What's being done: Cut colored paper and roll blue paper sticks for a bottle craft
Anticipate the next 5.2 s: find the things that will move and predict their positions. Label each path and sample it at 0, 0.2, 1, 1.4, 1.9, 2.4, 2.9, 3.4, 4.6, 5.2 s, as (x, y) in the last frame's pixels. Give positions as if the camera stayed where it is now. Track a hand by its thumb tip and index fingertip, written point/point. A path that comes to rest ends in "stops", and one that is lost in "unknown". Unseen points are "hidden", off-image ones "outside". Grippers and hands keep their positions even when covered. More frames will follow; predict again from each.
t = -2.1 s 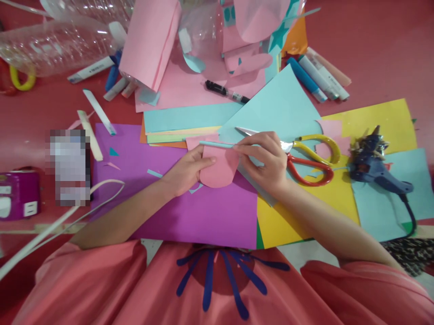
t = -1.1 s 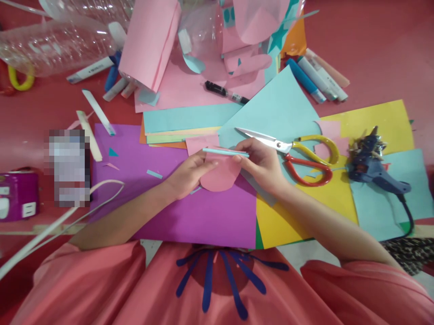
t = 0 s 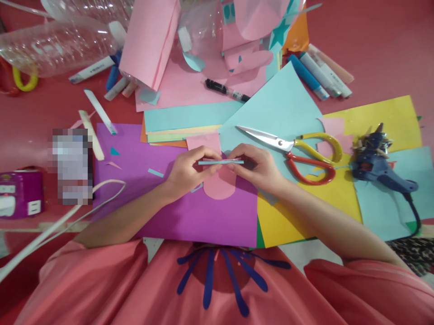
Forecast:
pink paper flag on a rolled blue stick: (220, 178) (220, 178) (222, 173) (223, 170) (222, 174) (223, 178) (223, 180) (226, 174) (221, 183) (219, 179)
left hand: (223, 166)/(219, 164) (222, 165)/(219, 164) (221, 159)/(216, 158) (217, 157)/(211, 155) (220, 159)/(219, 156) (222, 163)/(221, 161) (221, 165)/(220, 163) (222, 159)/(213, 157) (223, 169)/(224, 167) (220, 164)/(221, 162)
right hand: (225, 165)/(226, 165) (227, 164)/(225, 165) (228, 161)/(232, 159) (234, 155)/(234, 154) (230, 158)/(230, 159) (228, 165)/(224, 164) (227, 168)/(226, 167) (230, 160)/(235, 160) (226, 168)/(225, 167) (226, 164)/(226, 164)

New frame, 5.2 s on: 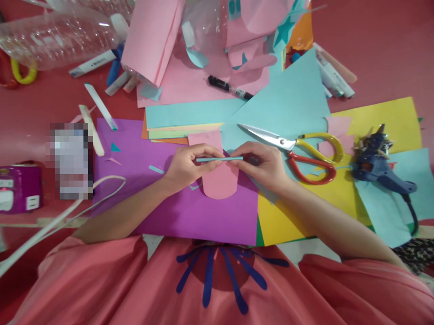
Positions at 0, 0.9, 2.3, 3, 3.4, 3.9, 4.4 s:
left hand: (221, 162)/(223, 160) (219, 155)/(208, 153) (225, 163)/(222, 164) (228, 162)/(223, 164) (223, 162)/(220, 163) (222, 167)/(228, 161) (223, 163)/(218, 163)
right hand: (228, 161)/(227, 161) (232, 157)/(238, 159) (248, 149)/(243, 162) (232, 163)/(230, 166) (261, 135)/(250, 155) (228, 166)/(223, 167) (228, 161)/(227, 165)

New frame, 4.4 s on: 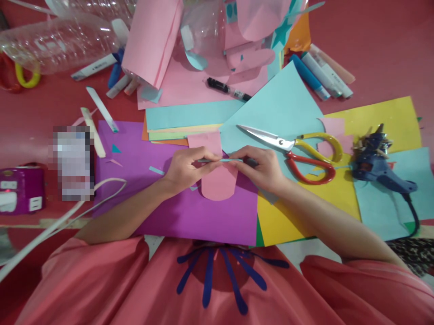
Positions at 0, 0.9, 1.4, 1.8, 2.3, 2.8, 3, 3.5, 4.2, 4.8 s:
pink paper flag on a rolled blue stick: (219, 179) (223, 176) (226, 168) (221, 179) (214, 162) (193, 112) (196, 108) (192, 104) (171, 95) (171, 95)
rounded pink paper cutout: (205, 142) (205, 142) (205, 142) (205, 142) (205, 142) (205, 142) (205, 142) (202, 163) (175, 144) (167, 153)
light blue paper sheet: (279, 119) (279, 119) (279, 119) (279, 119) (279, 119) (279, 119) (279, 119) (279, 119) (276, 108) (243, 128)
scissors with red and yellow handles: (290, 145) (290, 145) (290, 145) (290, 145) (290, 145) (290, 145) (290, 145) (290, 145) (296, 145) (303, 143)
left hand: (222, 163)/(218, 164) (219, 162)/(215, 150) (206, 141)/(199, 145) (220, 159)/(219, 160) (207, 139)/(203, 141) (196, 134)/(199, 135) (193, 130)/(200, 129) (210, 153)/(215, 142) (217, 158)/(224, 146) (196, 129)/(200, 128)
right hand: (227, 161)/(227, 166) (230, 158)/(230, 162) (237, 147)/(238, 154) (229, 162)/(231, 165) (236, 147)/(238, 158) (236, 146)/(239, 159) (237, 148)/(238, 159) (226, 159)/(225, 142) (247, 138)/(245, 127) (262, 126)/(258, 125)

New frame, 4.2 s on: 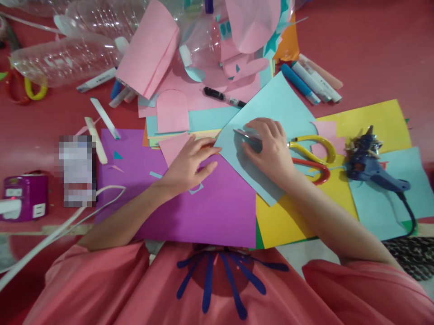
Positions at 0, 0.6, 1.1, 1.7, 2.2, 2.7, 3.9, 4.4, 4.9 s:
rounded pink paper cutout: (174, 150) (169, 157) stops
light blue paper sheet: (269, 115) (238, 133) (199, 176) (215, 150) (229, 141) (213, 191) (226, 186) stops
scissors with red and yellow handles: (289, 148) (294, 146) (309, 142) (299, 139) stops
left hand: (215, 162)/(221, 150) (194, 136)/(198, 134) (175, 134)/(172, 124) (172, 116)/(173, 109) (176, 130)/(184, 127) (191, 144)/(203, 141) (338, 311)/outside (299, 262)/outside unknown
right hand: (243, 143)/(241, 132) (257, 131)/(254, 130) (270, 120)/(268, 118) (262, 129)/(259, 131) (296, 110)/(288, 112) (273, 122)/(270, 121) (243, 146)/(234, 146) stops

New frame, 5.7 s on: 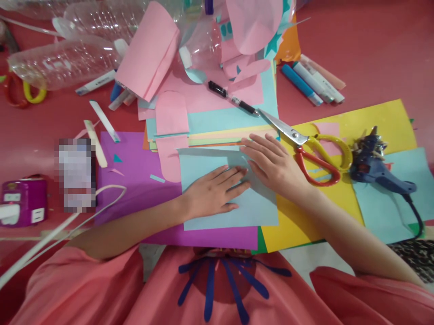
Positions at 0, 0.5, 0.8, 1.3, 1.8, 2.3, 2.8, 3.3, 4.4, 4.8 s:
left hand: (236, 205)/(249, 185) (227, 189)/(232, 159) (227, 190)/(228, 159) (228, 191)/(226, 159) unknown
right hand: (252, 162)/(233, 153) (247, 166)/(235, 163) (246, 168)/(240, 168) (237, 182)/(230, 158) stops

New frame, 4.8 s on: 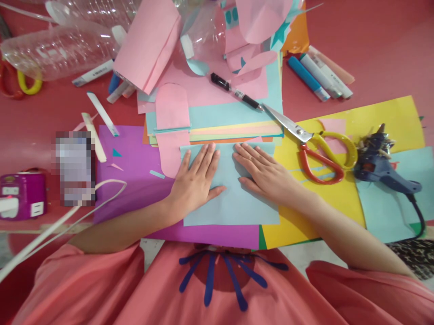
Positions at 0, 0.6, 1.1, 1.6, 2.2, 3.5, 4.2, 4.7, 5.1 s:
left hand: (224, 184)/(219, 152) (225, 181)/(224, 153) (224, 181)/(223, 154) (217, 174)/(216, 154) (208, 164)/(203, 155) (215, 170)/(220, 152) (223, 177)/(220, 153) (203, 163)/(195, 149) (197, 150)/(188, 155)
right hand: (240, 178)/(229, 156) (233, 170)/(224, 161) (235, 169)/(230, 166) (239, 170)/(236, 160) (260, 160)/(257, 150) (244, 162)/(237, 157) (248, 158)/(242, 151) (261, 152)/(264, 148) (256, 152)/(258, 145)

